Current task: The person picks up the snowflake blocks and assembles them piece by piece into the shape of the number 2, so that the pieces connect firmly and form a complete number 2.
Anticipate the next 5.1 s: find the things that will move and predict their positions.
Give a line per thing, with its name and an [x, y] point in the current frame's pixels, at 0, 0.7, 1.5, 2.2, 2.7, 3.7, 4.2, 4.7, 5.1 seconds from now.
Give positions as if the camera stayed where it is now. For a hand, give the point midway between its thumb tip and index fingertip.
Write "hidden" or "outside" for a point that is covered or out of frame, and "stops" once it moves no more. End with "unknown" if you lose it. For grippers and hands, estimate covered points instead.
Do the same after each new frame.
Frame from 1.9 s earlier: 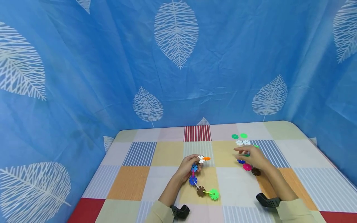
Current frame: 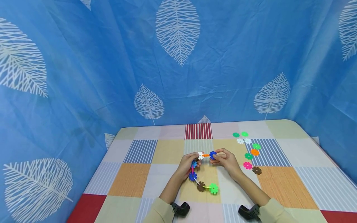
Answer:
right hand: [215, 155] [215, 155] [216, 155] [215, 159] [228, 153] [246, 165] stops

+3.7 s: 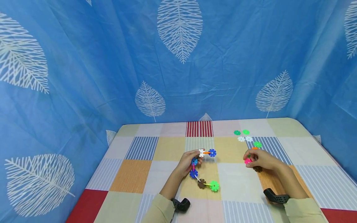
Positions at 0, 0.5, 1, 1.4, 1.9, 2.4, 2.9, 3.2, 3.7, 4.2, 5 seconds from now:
multicolored snowflake block chain: [195, 162] [195, 162] [195, 163] [195, 163] [195, 162] [196, 163] [195, 164] [195, 164] [195, 165] [192, 169] [191, 171]
orange snowflake block: [207, 153] [207, 153] [207, 153] [207, 153] [207, 153] [208, 154] [207, 156] [208, 156] [207, 157] [204, 160] [204, 162]
dark blue snowflake block: [212, 153] [213, 153] [213, 153] [212, 153] [213, 153] [213, 154] [213, 156] [214, 156] [213, 157] [210, 160] [209, 161]
pink snowflake block: [248, 162] [248, 162] [249, 162] [249, 162] [238, 153] [221, 154] [220, 156] [221, 156] [220, 157] [217, 159] [214, 160]
left hand: [203, 152] [203, 152] [203, 153] [203, 153] [204, 152] [204, 153] [204, 155] [205, 156] [205, 157] [209, 154] [210, 159]
right hand: [247, 163] [248, 163] [248, 164] [248, 163] [239, 156] [222, 156] [221, 158] [222, 159] [220, 160] [217, 162] [253, 154]

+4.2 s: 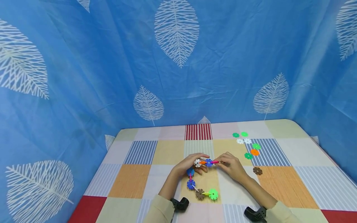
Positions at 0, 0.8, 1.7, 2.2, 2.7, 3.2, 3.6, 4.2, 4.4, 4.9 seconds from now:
pink snowflake block: [215, 162] [213, 163] [212, 161] [211, 160] [211, 161] [211, 162] [211, 161] [208, 161] stops
teal green snowflake block: [248, 156] [248, 156] [218, 160] [218, 159] [217, 159] [216, 161] stops
orange snowflake block: [255, 152] [255, 152] [255, 152] [255, 152] [255, 152] [255, 152] [255, 152] [253, 151] [253, 151] [223, 157]
right hand: [216, 164] [251, 156] [220, 158] [220, 158] [220, 158] [219, 160] [221, 157] [256, 151] [256, 152] [226, 158]

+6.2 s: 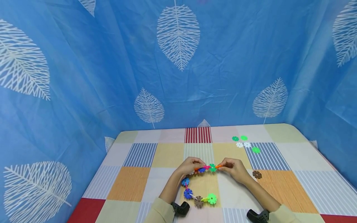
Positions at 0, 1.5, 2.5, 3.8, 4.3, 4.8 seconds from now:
white snowflake block: [247, 144] [247, 144] [247, 144] [247, 144] [247, 143] [230, 157]
left hand: [207, 166] [214, 170] stops
right hand: [221, 170] [219, 168] [219, 168] [219, 167] [250, 143] [232, 156]

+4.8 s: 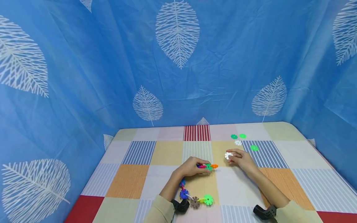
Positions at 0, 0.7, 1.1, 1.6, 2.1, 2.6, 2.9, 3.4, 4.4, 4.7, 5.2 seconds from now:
multicolored snowflake block chain: [183, 183] [183, 183] [183, 183] [184, 183] [189, 163] [200, 146] [213, 147] [216, 149] [213, 148] stops
orange snowflake block: hidden hidden hidden hidden [201, 156] [210, 151] [215, 158] [220, 159] stops
dark blue snowflake block: [199, 165] [199, 165] [199, 165] [199, 165] [207, 158] [212, 156] [213, 163] [218, 164] stops
pink snowflake block: [202, 167] [203, 166] [202, 166] [203, 167] [212, 158] [213, 161] [211, 167] [216, 168] stops
teal green snowflake block: [209, 167] [209, 167] [208, 167] [209, 167] [217, 159] [214, 165] [209, 172] [213, 173] [215, 174] stops
orange snowflake block: [215, 166] [214, 167] [213, 166] [214, 166] [223, 160] [216, 169] [206, 175] [211, 177] [214, 178] stops
white snowflake block: [229, 155] [219, 165] [219, 166] [219, 167] [229, 161] [215, 176] [202, 181] [208, 182] [213, 184] [215, 184] [215, 185]
left hand: [212, 169] [212, 168] [211, 168] [212, 169] [195, 152] [191, 152] [191, 150] [192, 155] [191, 161] stops
right hand: [230, 154] [222, 164] [221, 165] [219, 163] [224, 161] [215, 171] [207, 179] [217, 175] [222, 157] stops

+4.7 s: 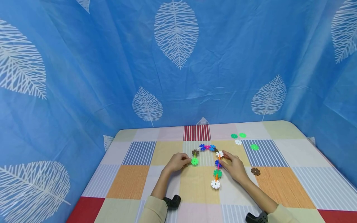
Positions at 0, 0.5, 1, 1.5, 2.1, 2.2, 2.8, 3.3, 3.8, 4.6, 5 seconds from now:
teal green snowflake block: [218, 173] [218, 174] [218, 173] [218, 174] [218, 174] [218, 174] [218, 174] [218, 174] [210, 170] stops
orange snowflake block: [217, 178] [217, 178] [217, 178] [217, 179] [217, 179] [217, 179] [217, 178] [217, 178] [207, 174] stops
white snowflake block: [215, 184] [216, 184] [216, 185] [216, 184] [216, 184] [216, 184] [217, 185] [216, 185] [204, 178] stops
brown snowflake block: [255, 171] [255, 171] [255, 171] [255, 171] [256, 171] [256, 170] [230, 169] [230, 170] [218, 178] [213, 177] [212, 177]
left hand: [192, 162] [192, 163] [191, 162] [191, 169] [213, 187] [213, 187] [215, 188] [214, 187] [204, 181] stops
right hand: [223, 156] [222, 156] [223, 156] [248, 156] [255, 170] [255, 171] [234, 171] [233, 171] [221, 180] [214, 179] [213, 178]

